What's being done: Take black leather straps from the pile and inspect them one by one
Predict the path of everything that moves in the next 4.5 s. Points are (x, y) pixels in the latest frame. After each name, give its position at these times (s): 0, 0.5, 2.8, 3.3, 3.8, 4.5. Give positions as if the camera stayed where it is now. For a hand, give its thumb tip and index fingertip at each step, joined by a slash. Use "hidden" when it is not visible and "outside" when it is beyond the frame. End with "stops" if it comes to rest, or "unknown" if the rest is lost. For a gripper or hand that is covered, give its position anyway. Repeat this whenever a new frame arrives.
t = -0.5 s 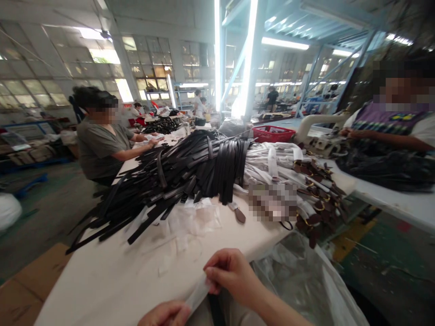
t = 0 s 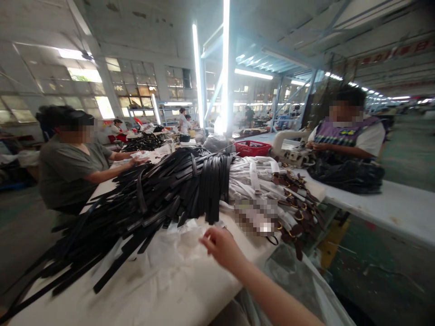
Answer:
black leather strap: hidden (210, 201) (195, 302) outside outside outside
right hand: (202, 247)/(204, 249) (199, 223)/(209, 227) outside unknown

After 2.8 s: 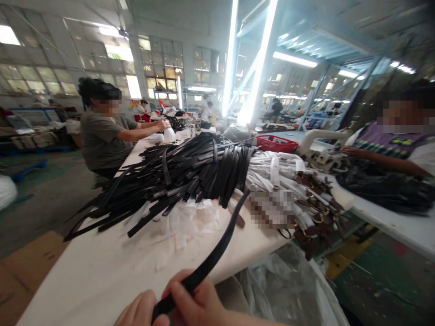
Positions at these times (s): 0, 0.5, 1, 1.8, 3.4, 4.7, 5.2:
black leather strap: (213, 258) (190, 273) (166, 290) outside hidden hidden hidden

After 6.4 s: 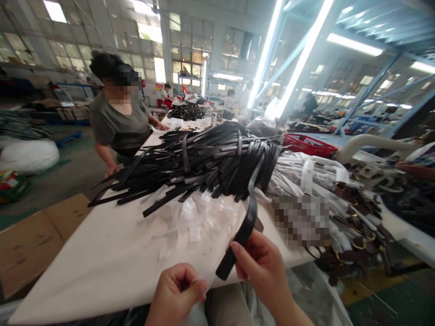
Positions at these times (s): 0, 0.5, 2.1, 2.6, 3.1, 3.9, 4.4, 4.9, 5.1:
black leather strap: (251, 205) (244, 208) (231, 207) (220, 212) (200, 235) (61, 294) hidden hidden hidden
clear plastic sleeve: (200, 299) (189, 307) hidden hidden hidden outside hidden hidden hidden
right hand: (230, 242)/(231, 248) (233, 245)/(233, 250) (213, 238)/(206, 241) (197, 231)/(187, 235) (182, 241)/(172, 234) (68, 253)/(78, 245) (106, 266)/(115, 254) (236, 225)/(233, 216) (233, 213)/(229, 208)

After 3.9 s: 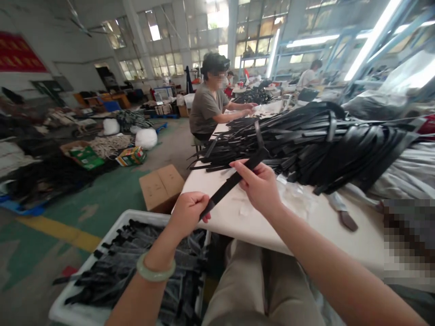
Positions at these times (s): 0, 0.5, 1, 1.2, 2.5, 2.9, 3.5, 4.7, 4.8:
right hand: (230, 172)/(225, 173) (240, 188)/(235, 186) (322, 203)/(317, 196) (316, 193)/(310, 188) unknown

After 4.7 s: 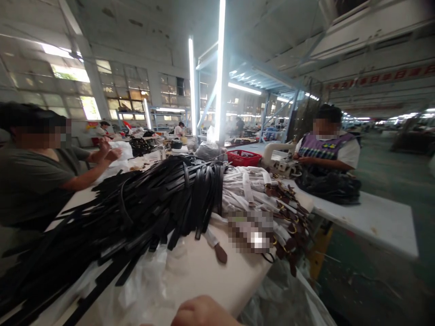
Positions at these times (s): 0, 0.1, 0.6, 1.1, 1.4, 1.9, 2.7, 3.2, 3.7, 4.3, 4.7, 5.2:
black leather strap: hidden hidden hidden (201, 204) (190, 217) (198, 250) (199, 251) (200, 255) (195, 251) (191, 271) (181, 279) outside
clear plastic sleeve: hidden hidden (165, 325) outside outside outside outside outside outside outside outside hidden

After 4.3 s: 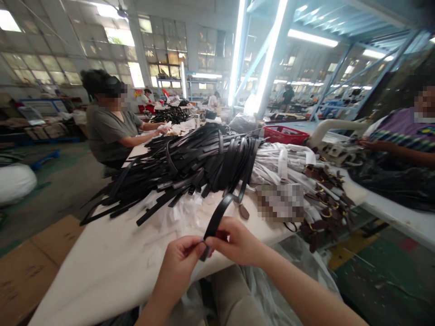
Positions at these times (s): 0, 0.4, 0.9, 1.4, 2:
black leather strap: (224, 204) (216, 206) (110, 234) (27, 285) (68, 266)
clear plastic sleeve: (193, 281) (182, 288) outside hidden outside
left hand: (210, 243)/(212, 250) (196, 243)/(200, 257) (82, 281)/(93, 275) outside (53, 278)/(66, 282)
right hand: (206, 242)/(205, 244) (197, 232)/(186, 236) (44, 293)/(34, 298) unknown

